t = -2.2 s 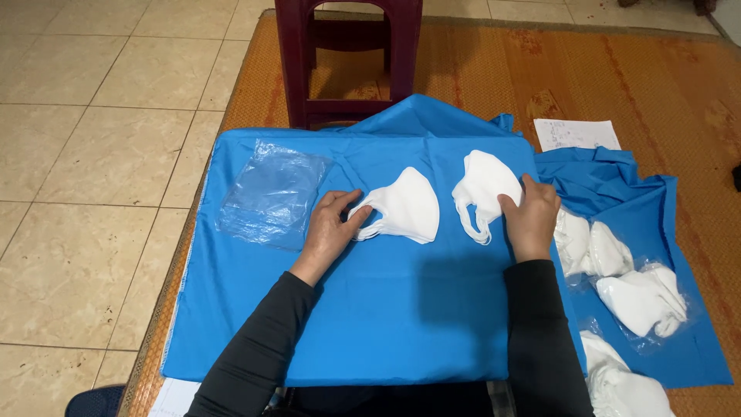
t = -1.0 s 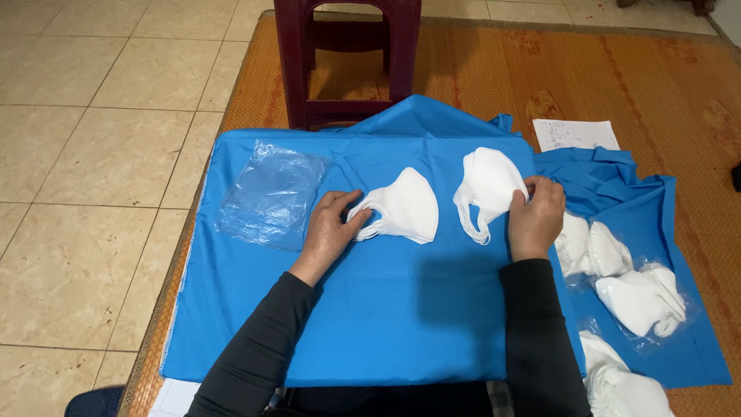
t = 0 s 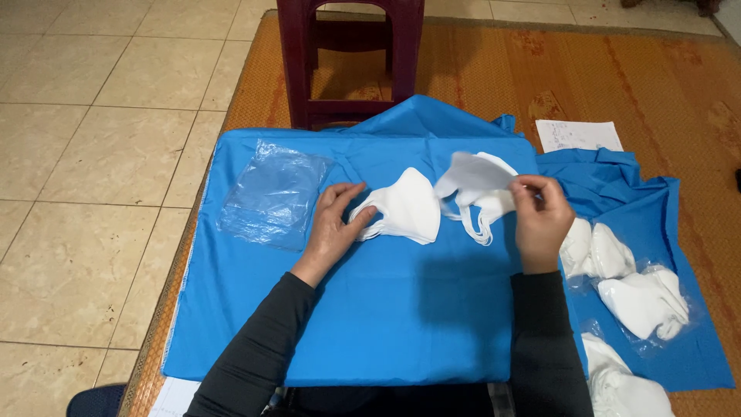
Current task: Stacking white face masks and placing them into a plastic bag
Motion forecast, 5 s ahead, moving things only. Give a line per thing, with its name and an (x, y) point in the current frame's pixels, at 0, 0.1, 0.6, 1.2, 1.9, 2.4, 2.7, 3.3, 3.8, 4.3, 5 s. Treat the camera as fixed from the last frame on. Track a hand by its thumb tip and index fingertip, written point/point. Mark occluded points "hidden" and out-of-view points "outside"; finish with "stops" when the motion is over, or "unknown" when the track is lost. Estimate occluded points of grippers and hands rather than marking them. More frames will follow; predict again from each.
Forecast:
white face mask: (477, 176) (459, 186) (415, 191) (409, 204) (411, 206) (411, 206) (411, 206) (411, 206) hidden hidden hidden
white face mask: hidden (494, 182) (494, 182) (494, 182) (494, 182) (494, 182) (494, 183) (486, 172) (417, 192) (409, 202) (410, 205)
left hand: (375, 211)/(364, 184) (385, 221)/(367, 173) (364, 204)/(363, 185) (361, 211)/(363, 193) (364, 217)/(364, 196) (371, 206)/(361, 191) (370, 206)/(361, 191) (370, 207)/(362, 189) (385, 218)/(372, 175) (364, 208)/(366, 192) (360, 213)/(370, 197)
right hand: (514, 182)/(518, 179) (494, 189)/(496, 185) (448, 207)/(451, 181) (440, 217)/(434, 195) (447, 216)/(440, 196) (509, 200)/(536, 177) (507, 200)/(530, 177) (521, 179)/(524, 177) (454, 206)/(458, 184) (443, 213)/(439, 188) (443, 217)/(429, 205)

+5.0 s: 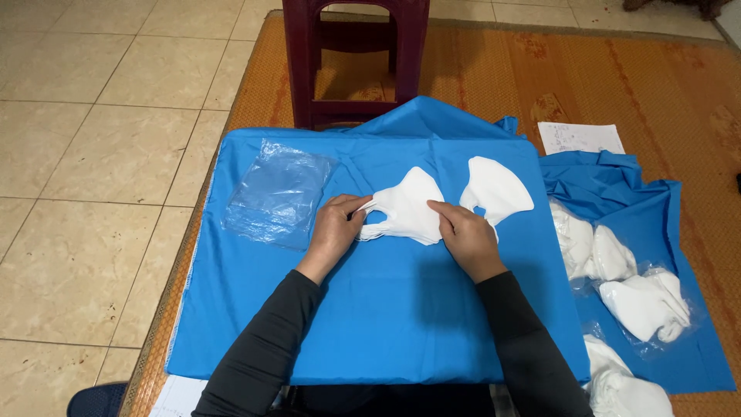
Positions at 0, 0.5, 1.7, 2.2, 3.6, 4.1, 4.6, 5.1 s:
white face mask: (497, 189) (497, 189) (492, 184) (472, 174) (411, 204) stops
left hand: (362, 213)/(372, 197) (373, 207)/(365, 185) (371, 206)/(363, 187) (379, 210)/(371, 178) (362, 213)/(371, 196) (375, 207)/(363, 186) (370, 201)/(361, 185) (369, 200)/(361, 185)
right hand: (445, 217)/(431, 205) (508, 197)/(516, 176) (505, 200)/(523, 180) (503, 188)/(506, 181) (439, 215)/(430, 203) (503, 198)/(515, 175) (503, 204)/(529, 177) (513, 193)/(522, 188)

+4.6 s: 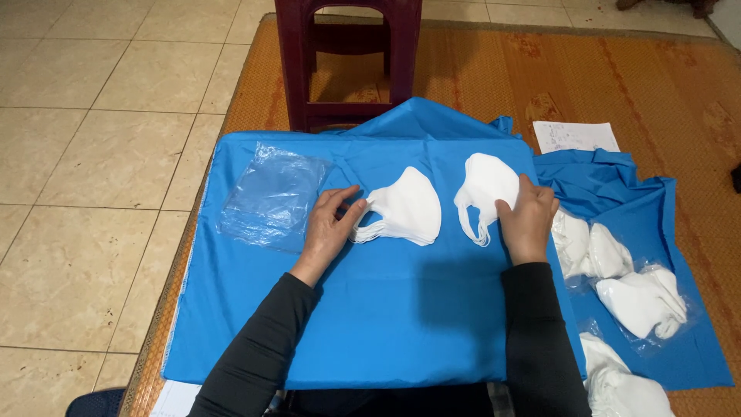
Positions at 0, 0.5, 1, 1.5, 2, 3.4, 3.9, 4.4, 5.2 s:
white face mask: (489, 185) (487, 186) (456, 182) (412, 196) (409, 206) (409, 205) (409, 205) hidden hidden
white face mask: hidden hidden hidden (492, 189) (492, 189) (488, 189) (487, 182) (428, 196) (412, 202)
left hand: (365, 203)/(357, 187) (365, 202)/(356, 187) (372, 212)/(364, 176) (358, 202)/(358, 181) (369, 218)/(367, 195) (369, 205)/(358, 186) (368, 206)/(358, 186) (391, 231)/(376, 180) (367, 213)/(368, 197)
right hand: (499, 204)/(524, 176) (508, 193)/(517, 188) (487, 193)/(489, 184) (445, 208)/(446, 180) (436, 215)/(426, 195) (499, 204)/(526, 177) (519, 182)/(519, 179) (463, 207)/(461, 193) (443, 213)/(442, 187)

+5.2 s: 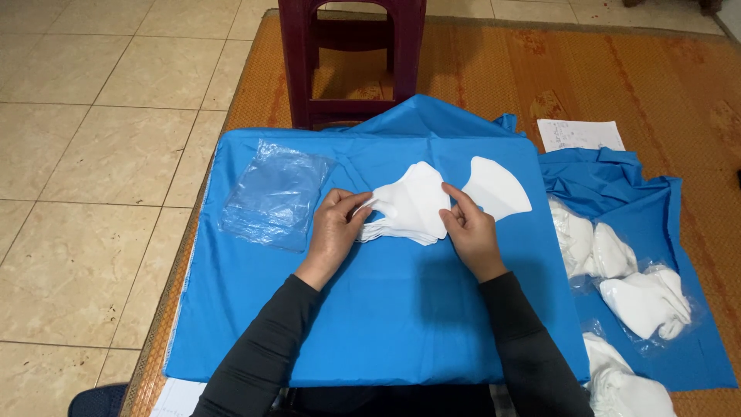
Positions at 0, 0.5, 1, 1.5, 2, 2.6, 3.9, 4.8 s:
white face mask: (496, 189) (496, 189) (496, 189) (496, 189) (496, 189) (496, 186) (419, 193) (410, 203)
left hand: (369, 211)/(370, 195) (365, 210)/(368, 193) (364, 212)/(368, 196) (367, 212)/(365, 193) (374, 206)/(363, 187) (373, 206)/(362, 188) (366, 204)/(364, 177) (375, 216)/(370, 186)
right hand: (446, 212)/(445, 186) (442, 213)/(438, 191) (440, 215)/(436, 196) (442, 215)/(439, 197) (502, 203)/(527, 176) (499, 204)/(526, 180) (453, 202)/(459, 174) (437, 211)/(426, 198)

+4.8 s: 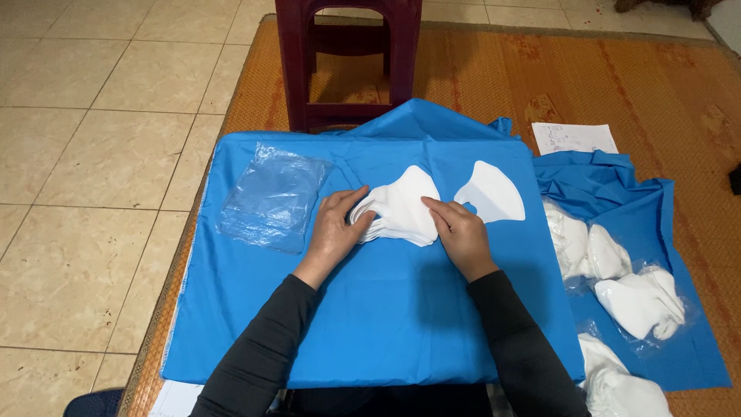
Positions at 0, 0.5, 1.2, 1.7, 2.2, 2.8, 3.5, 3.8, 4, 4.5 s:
stack of white face masks: (406, 212) (406, 212) (406, 212) (406, 212) (406, 212) (406, 212) (406, 212) (406, 212) (406, 212) (426, 206)
white face mask: (491, 192) (491, 192) (487, 191) (489, 178) (411, 198) stops
left hand: (372, 218)/(367, 188) (359, 214)/(367, 194) (362, 200)/(356, 183) (365, 203)/(364, 186) (376, 214)/(370, 181) (356, 199)/(360, 184) (360, 204)/(359, 199) (372, 213)/(363, 188) (362, 211)/(364, 189) (381, 201)/(366, 181)
right hand: (434, 213)/(423, 200) (436, 213)/(424, 200) (501, 204)/(524, 178) (512, 184)/(516, 181) (443, 208)/(446, 187) (440, 208)/(444, 181) (440, 209)/(442, 186) (437, 212)/(438, 191) (435, 214)/(438, 194) (435, 213)/(445, 187)

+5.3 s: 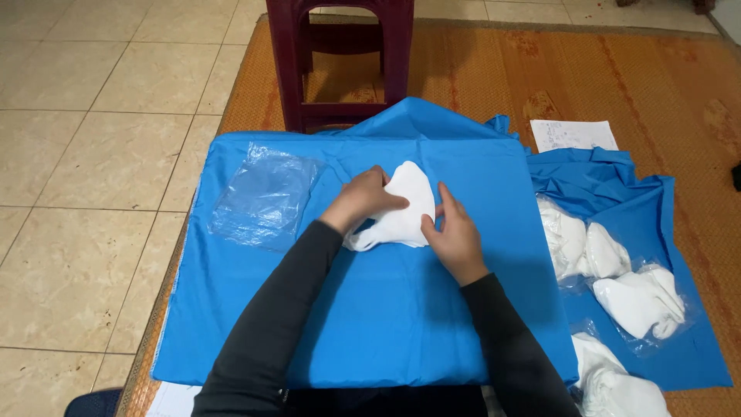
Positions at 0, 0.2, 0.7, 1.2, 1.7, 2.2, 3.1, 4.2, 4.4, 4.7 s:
stack of white face masks: (406, 207) (406, 206) (406, 204) (412, 190) (415, 193) (413, 199) (417, 203) (390, 233) (388, 235) (383, 237)
left hand: (412, 204)/(387, 191) (402, 221)/(394, 180) (397, 235)/(385, 194) (397, 234)/(386, 201) (398, 236)/(387, 204) (398, 236)/(388, 205) (397, 243)/(379, 208) (369, 285)/(349, 248) (301, 254)/(307, 228) (239, 225)/(246, 182)
right hand: (424, 219)/(441, 185) (420, 226)/(444, 172) (412, 238)/(419, 186) (407, 239)/(409, 187) (407, 242)/(418, 187) (407, 243)/(421, 195) (401, 246)/(414, 190) (412, 237)/(408, 221) stops

